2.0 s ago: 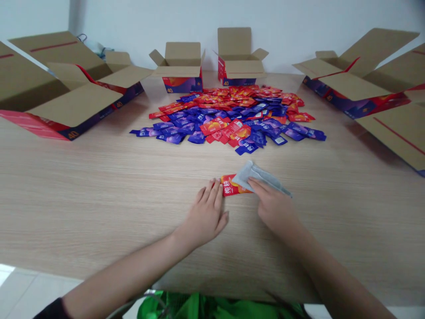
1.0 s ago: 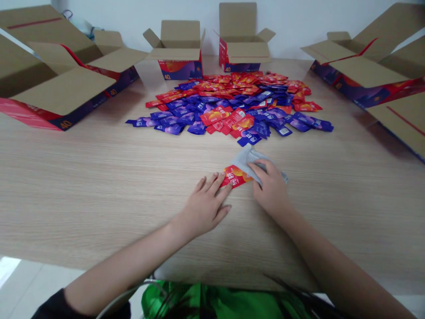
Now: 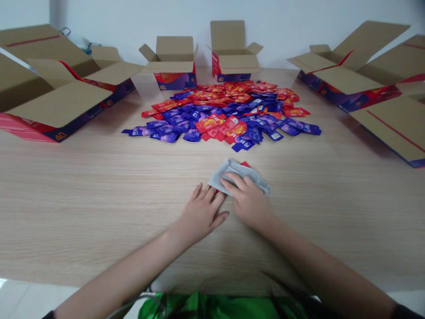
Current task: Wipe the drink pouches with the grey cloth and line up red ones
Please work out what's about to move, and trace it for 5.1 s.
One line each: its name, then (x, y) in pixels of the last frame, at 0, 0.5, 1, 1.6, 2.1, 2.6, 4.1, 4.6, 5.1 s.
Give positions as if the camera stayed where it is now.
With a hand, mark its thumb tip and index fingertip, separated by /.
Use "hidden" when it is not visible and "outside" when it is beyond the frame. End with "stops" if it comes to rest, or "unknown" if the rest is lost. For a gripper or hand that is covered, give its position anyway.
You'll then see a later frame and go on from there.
grey cloth: (236, 178) (255, 172) (264, 170) (231, 181) (244, 174) (265, 165) (271, 160) (260, 168) (269, 169)
red drink pouch: (244, 166) (231, 182) (235, 178) (243, 169) (227, 186) (235, 176) (237, 176) (238, 176) (241, 177)
left hand: (227, 215)/(227, 194) (228, 215)/(227, 192) (227, 214)/(227, 192) (228, 214)/(226, 193) (227, 214)/(227, 192) (224, 202)/(226, 189) (222, 194)/(228, 181) (231, 203)/(231, 180) (233, 206)/(235, 184)
right hand: (241, 190)/(227, 177) (248, 186)/(234, 172) (255, 184)/(244, 166) (239, 195)/(222, 181) (245, 190)/(228, 176) (262, 179)/(250, 165) (277, 168)/(271, 156) (258, 186)/(246, 168) (258, 186)/(247, 167)

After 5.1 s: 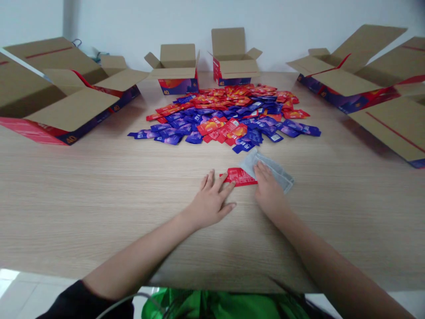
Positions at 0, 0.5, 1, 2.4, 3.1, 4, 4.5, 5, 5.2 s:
grey cloth: (267, 170) (261, 172) (244, 175) (323, 162) (325, 162) (327, 158) (244, 220) (293, 171) (291, 167)
red drink pouch: (240, 177) (237, 177) (254, 162) (228, 140) (220, 145) stops
purple drink pouch: hidden hidden hidden (253, 131) (255, 136) (243, 207) (238, 177) (248, 198) (249, 196)
left hand: (233, 206)/(235, 185) (232, 205)/(230, 181) (232, 203)/(229, 182) (243, 163)/(243, 147) (264, 155)/(264, 142) (235, 199)/(241, 190) (236, 204)/(244, 194) (240, 207)/(240, 183) (239, 203)/(239, 182)
right hand: (257, 186)/(247, 168) (255, 189)/(244, 170) (246, 191)/(234, 174) (316, 172)/(307, 158) (318, 178)/(306, 161) (331, 167)/(323, 157) (249, 206)/(243, 202) (289, 179)/(283, 169) (272, 180)/(270, 177)

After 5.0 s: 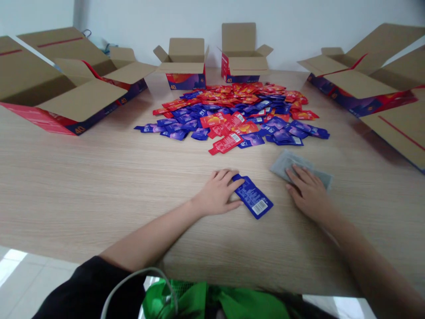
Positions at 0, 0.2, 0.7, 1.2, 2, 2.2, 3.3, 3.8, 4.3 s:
grey cloth: (300, 172) (300, 168) (301, 173) (301, 173) (301, 173) (301, 171) (245, 181) (252, 179) (274, 176)
purple drink pouch: (253, 197) (254, 194) (242, 181) (258, 173) (245, 184) (250, 186) (258, 171) (238, 191) (246, 184)
left hand: (244, 204)/(246, 181) (243, 200)/(245, 180) (240, 177)/(238, 185) (231, 170)/(232, 188) (239, 198)/(246, 180) (238, 199)/(235, 178) (237, 211)/(232, 195) (235, 209)/(234, 195) (233, 206)/(236, 192)
right hand: (295, 180)/(290, 170) (278, 179)/(276, 177) (241, 188)/(240, 182) (263, 184)/(257, 179) (252, 200)/(247, 180) (279, 184)/(276, 163) (244, 191)/(236, 174) (249, 192)/(242, 173) (261, 188)/(258, 170)

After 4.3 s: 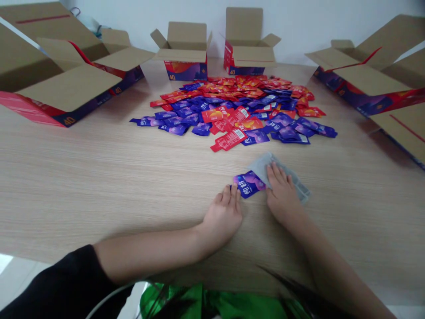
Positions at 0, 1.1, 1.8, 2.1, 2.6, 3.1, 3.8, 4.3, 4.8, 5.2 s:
grey cloth: (279, 176) (255, 182) (260, 178) (275, 171) (254, 175) (255, 175) (256, 155) (264, 175) (282, 171) (286, 171)
purple drink pouch: (249, 183) (261, 167) (240, 188) (246, 178) (257, 159) (254, 157) (243, 175) (246, 188) (254, 180) (254, 178)
right hand: (264, 188)/(261, 169) (257, 199)/(242, 178) (258, 193)/(243, 174) (262, 188)/(251, 168) (257, 189)/(240, 173) (262, 192)/(243, 174) (260, 170)/(242, 160) (268, 195)/(251, 176) (273, 190)/(258, 170) (277, 188)/(262, 167)

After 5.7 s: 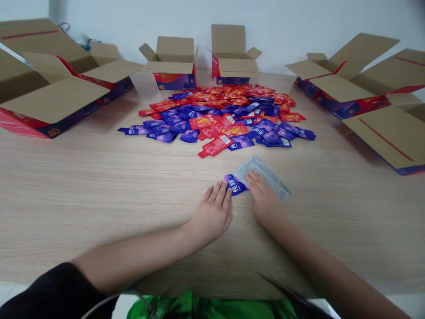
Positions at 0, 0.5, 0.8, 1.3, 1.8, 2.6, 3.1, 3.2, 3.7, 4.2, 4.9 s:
grey cloth: (262, 178) (244, 188) (270, 174) (265, 168) (262, 166) (266, 173) (251, 179) (252, 177) (268, 170) (277, 167) (272, 166)
purple drink pouch: (236, 184) (251, 173) (241, 180) (239, 178) (241, 179) (238, 181) (226, 177) (227, 178) (249, 171) (254, 168) (240, 181)
left hand: (229, 211)/(231, 191) (233, 213)/(231, 196) (235, 215)/(233, 190) (235, 216)/(233, 190) (235, 216)/(234, 192) (234, 214)/(234, 192) (233, 214)/(234, 192) (232, 211)/(234, 192) (247, 178)/(234, 164) (244, 167)/(243, 163) (226, 205)/(230, 193)
right hand: (257, 196)/(244, 178) (251, 207)/(234, 187) (265, 193)/(253, 172) (263, 182)/(250, 165) (260, 188)/(249, 170) (263, 194)/(247, 175) (259, 199)/(240, 184) (259, 197)/(241, 184) (270, 180)/(266, 169) (278, 179)/(272, 164) (273, 178)/(265, 166)

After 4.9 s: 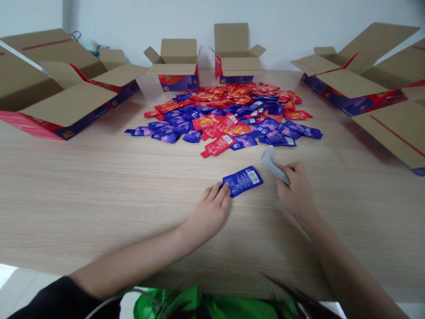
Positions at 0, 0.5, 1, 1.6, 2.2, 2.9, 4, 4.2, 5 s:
grey cloth: (274, 166) (254, 178) (238, 185) (259, 178) (248, 176) (238, 183) (246, 182) (259, 173) (257, 158)
purple drink pouch: (242, 181) (234, 188) (250, 170) (235, 184) (235, 190) (246, 167) (244, 165) (232, 178) (242, 180)
left hand: (227, 204)/(231, 193) (227, 208)/(229, 193) (230, 210)/(229, 197) (230, 209)/(231, 193) (229, 210)/(231, 194) (231, 215)/(229, 195) stops
right hand: (275, 178)/(267, 165) (248, 191)/(238, 172) (242, 194)/(230, 177) (251, 194)/(241, 172) (247, 191)/(235, 173) (243, 197)/(228, 178) (254, 196)/(233, 179) (258, 192)/(241, 173) (264, 177)/(250, 160)

